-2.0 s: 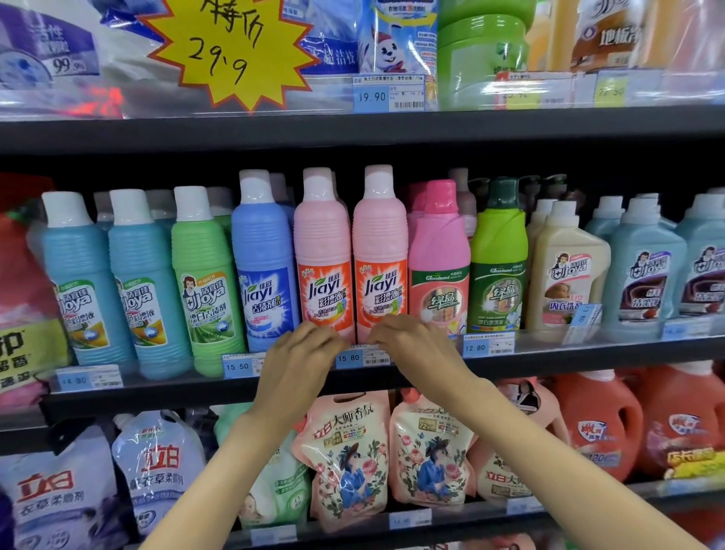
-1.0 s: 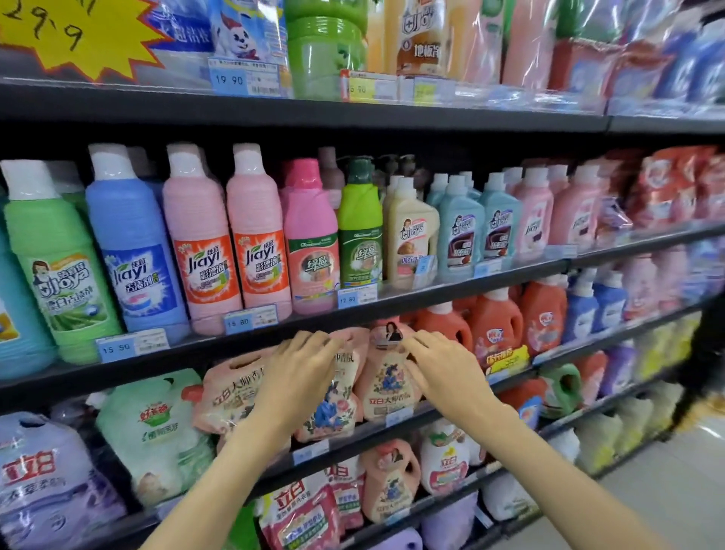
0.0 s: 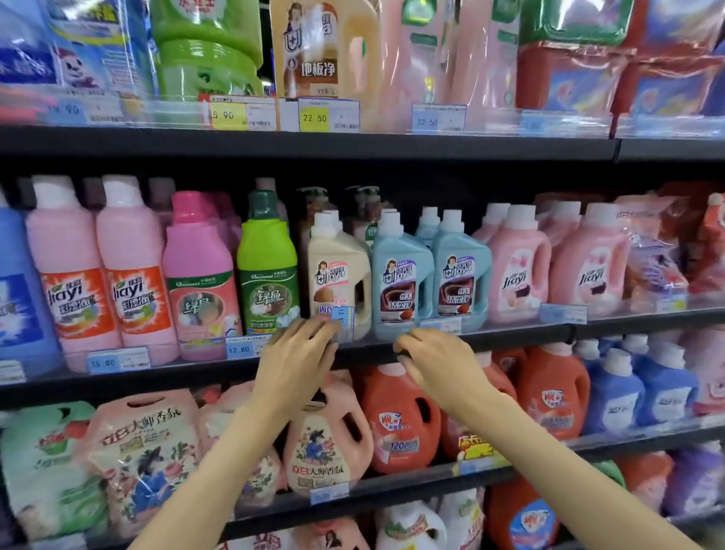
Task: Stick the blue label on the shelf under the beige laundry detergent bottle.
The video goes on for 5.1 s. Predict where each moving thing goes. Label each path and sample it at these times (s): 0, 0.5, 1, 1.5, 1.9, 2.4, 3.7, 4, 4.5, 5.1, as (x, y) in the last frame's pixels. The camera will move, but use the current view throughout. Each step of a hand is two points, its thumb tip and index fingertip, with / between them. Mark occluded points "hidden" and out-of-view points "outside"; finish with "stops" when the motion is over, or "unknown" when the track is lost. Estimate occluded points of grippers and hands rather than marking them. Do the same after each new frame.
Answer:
blue price label 13.80: (342, 322) (342, 322) (339, 316) (329, 308) (332, 322) (331, 324) (335, 327) (341, 325) (341, 330) (339, 340)
left hand: (330, 343)/(335, 327) (348, 310)/(344, 300) (341, 308)/(342, 307) (323, 299)/(330, 291) (316, 319)/(322, 306) (312, 328)/(316, 313) (318, 326)/(320, 312) (325, 322)/(331, 302) (324, 330)/(324, 321) (313, 338)/(318, 330)
right hand: (406, 365)/(405, 357) (383, 320)/(382, 315) (364, 316)/(368, 315) (341, 313)/(351, 306) (345, 316)/(356, 314) (346, 319)/(352, 315) (354, 321)/(353, 318) (363, 324)/(357, 317) (364, 326)/(347, 314) (370, 334)/(346, 324)

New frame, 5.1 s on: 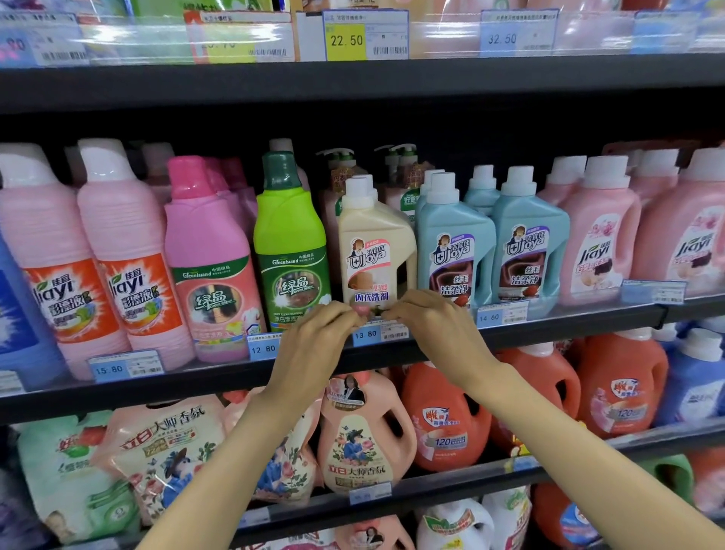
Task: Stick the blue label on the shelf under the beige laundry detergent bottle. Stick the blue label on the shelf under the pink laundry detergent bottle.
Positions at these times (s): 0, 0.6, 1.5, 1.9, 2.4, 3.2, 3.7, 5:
blue price label 14.80: (654, 293) (654, 293) (654, 293) (654, 293) (654, 293) (662, 294) (673, 284) (619, 276)
left hand: (349, 332)/(356, 323) (369, 324)/(379, 308) (655, 365)/(653, 357) outside (673, 279)/(663, 274) (655, 277)/(652, 276) (662, 273)/(660, 273) (599, 282)/(619, 262)
right hand: (417, 325)/(388, 315) (426, 333)/(405, 311) outside outside outside (673, 293)/(694, 283) (692, 288)/(702, 275) (637, 282)/(635, 265)

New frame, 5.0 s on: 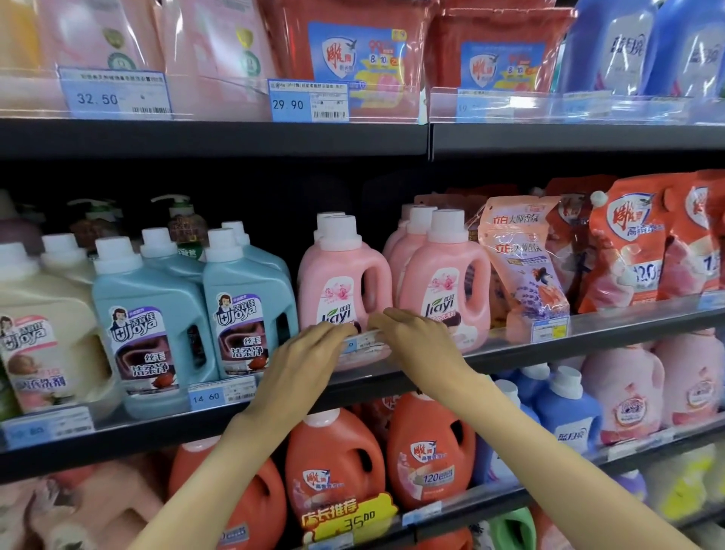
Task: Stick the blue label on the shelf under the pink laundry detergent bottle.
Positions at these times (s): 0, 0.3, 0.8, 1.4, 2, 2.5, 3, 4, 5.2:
blue price label 14.80: (362, 341) (364, 351) (366, 344) (370, 347) (373, 343) (378, 342) (381, 340) (381, 340) (364, 354)
left hand: (338, 350)/(353, 328) (346, 362)/(357, 336) (344, 356)/(361, 331) (343, 353)/(363, 330) (343, 353)/(367, 324) (342, 356)/(369, 322) (344, 347)/(376, 313) (341, 351)/(377, 314) (339, 359)/(358, 329)
right hand: (389, 345)/(376, 330) (405, 349)/(382, 334) (413, 343)/(383, 329) (406, 356)/(392, 339) (395, 342)/(386, 328) (397, 340)/(390, 328) (403, 335)/(392, 328) (400, 337)/(388, 320) (370, 341)/(368, 340)

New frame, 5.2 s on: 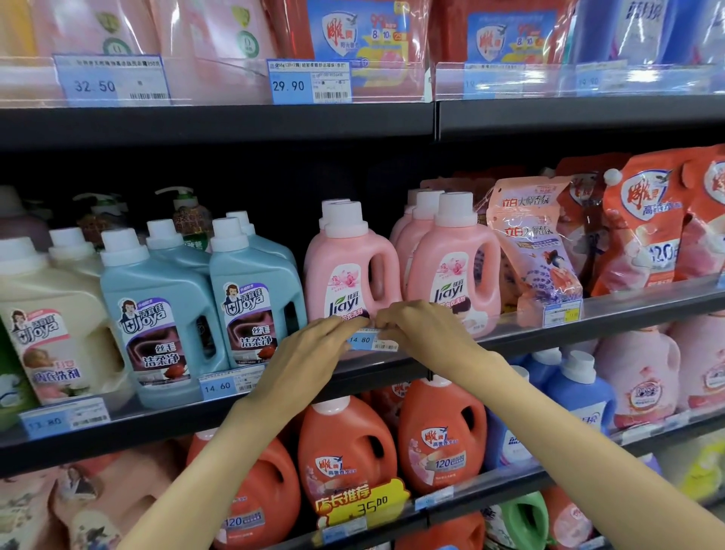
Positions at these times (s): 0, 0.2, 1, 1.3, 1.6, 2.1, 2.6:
blue price label 14.80: (373, 341) (373, 341) (371, 346) (368, 351) (370, 352) (366, 356) (364, 357)
left hand: (347, 347)/(366, 317) (347, 347)/(366, 317) (338, 352)/(360, 327) (333, 361)/(353, 336) (337, 355)/(360, 332) (330, 371)/(354, 336) (331, 367)/(355, 332)
right hand: (379, 328)/(376, 327) (379, 329)/(378, 327) (380, 328)/(376, 329) (378, 334)/(371, 336) (377, 337)/(373, 338) (394, 345)/(372, 336) (388, 354)/(376, 334)

